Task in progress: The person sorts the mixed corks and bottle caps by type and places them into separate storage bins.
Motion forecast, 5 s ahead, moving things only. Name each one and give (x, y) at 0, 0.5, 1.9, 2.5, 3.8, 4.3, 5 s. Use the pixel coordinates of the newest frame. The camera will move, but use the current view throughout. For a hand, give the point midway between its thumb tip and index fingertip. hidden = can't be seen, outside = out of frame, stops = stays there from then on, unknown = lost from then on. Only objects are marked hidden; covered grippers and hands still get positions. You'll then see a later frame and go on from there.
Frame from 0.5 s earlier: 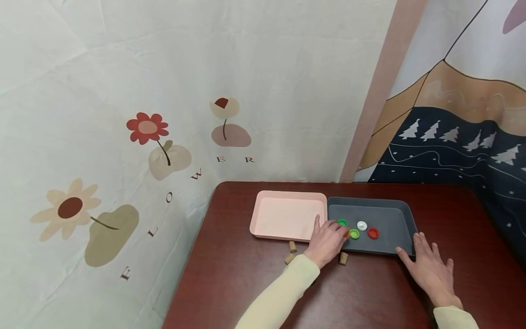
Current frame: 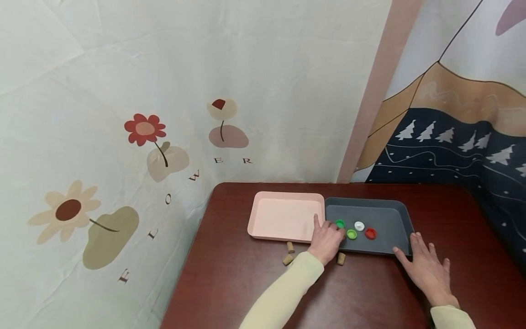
left hand: (337, 236) (340, 235) (272, 225) (249, 223) (257, 223) stops

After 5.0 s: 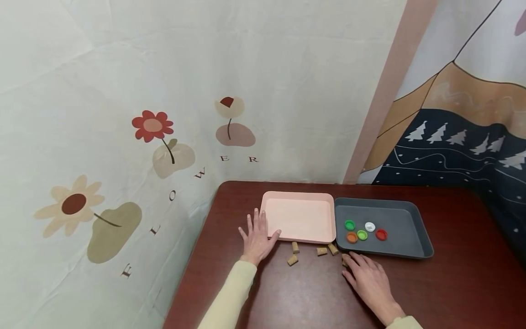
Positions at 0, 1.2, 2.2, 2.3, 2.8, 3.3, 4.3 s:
tan cork: (345, 261) (339, 251) (320, 230) (319, 229) (313, 227) (313, 226) (318, 231)
right hand: (337, 266) (331, 254) (314, 231) (313, 230) (306, 226) (305, 225) (310, 233)

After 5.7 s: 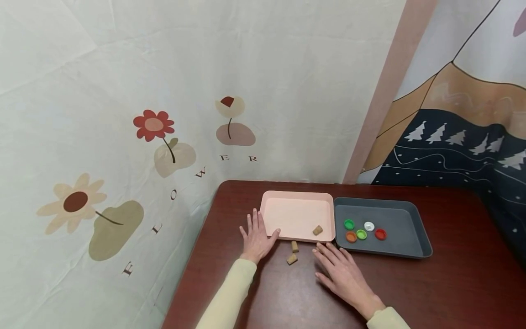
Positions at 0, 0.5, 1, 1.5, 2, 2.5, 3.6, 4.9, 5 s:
tan cork: hidden hidden hidden (320, 251) (320, 249) (320, 249) (320, 225) (309, 221) (309, 222)
right hand: (307, 264) (307, 263) (309, 258) (311, 253) (314, 256) (312, 253) (314, 227) (301, 220) (302, 221)

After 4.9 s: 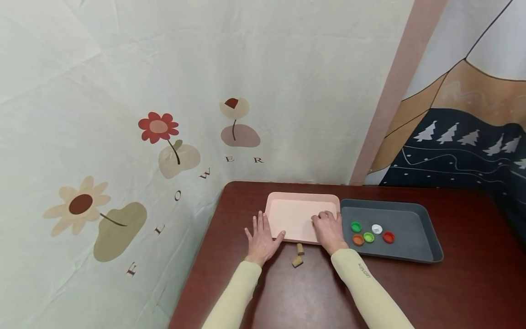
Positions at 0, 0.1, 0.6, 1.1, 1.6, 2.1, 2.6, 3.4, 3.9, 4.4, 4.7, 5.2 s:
tan cork: hidden hidden hidden (339, 252) (339, 252) (339, 252) (338, 251) (337, 255) (336, 254) (335, 253) (334, 252) (330, 246)
right hand: (307, 222) (308, 222) (321, 222) (333, 235) (332, 254) (329, 261) (328, 261) (326, 263) (329, 265) (327, 264) (324, 257) (323, 246)

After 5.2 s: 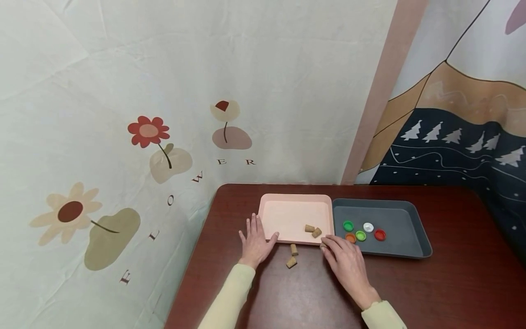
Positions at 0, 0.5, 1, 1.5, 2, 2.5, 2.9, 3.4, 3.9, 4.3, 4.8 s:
tan cork: (323, 245) (317, 234) (316, 223) (314, 220) (318, 222) (323, 223) stops
right hand: (315, 246) (310, 236) (308, 221) (305, 219) (305, 220) (314, 218) (330, 224) (326, 241) (324, 247) unknown

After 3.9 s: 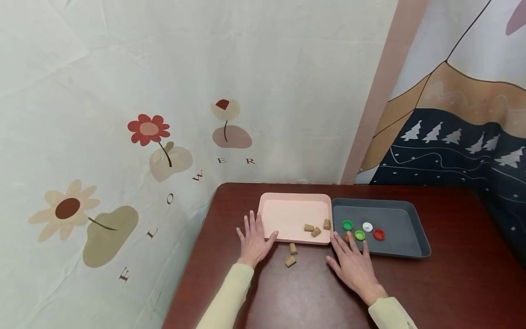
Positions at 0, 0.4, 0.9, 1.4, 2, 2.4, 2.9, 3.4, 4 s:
tan cork: (291, 261) (291, 261) (291, 261) (291, 261) (291, 262) (292, 262) (291, 261) (292, 252) (290, 235)
left hand: (261, 223) (264, 227) (276, 244) (290, 265) (292, 272) (290, 270) (286, 266) (287, 254) (285, 235)

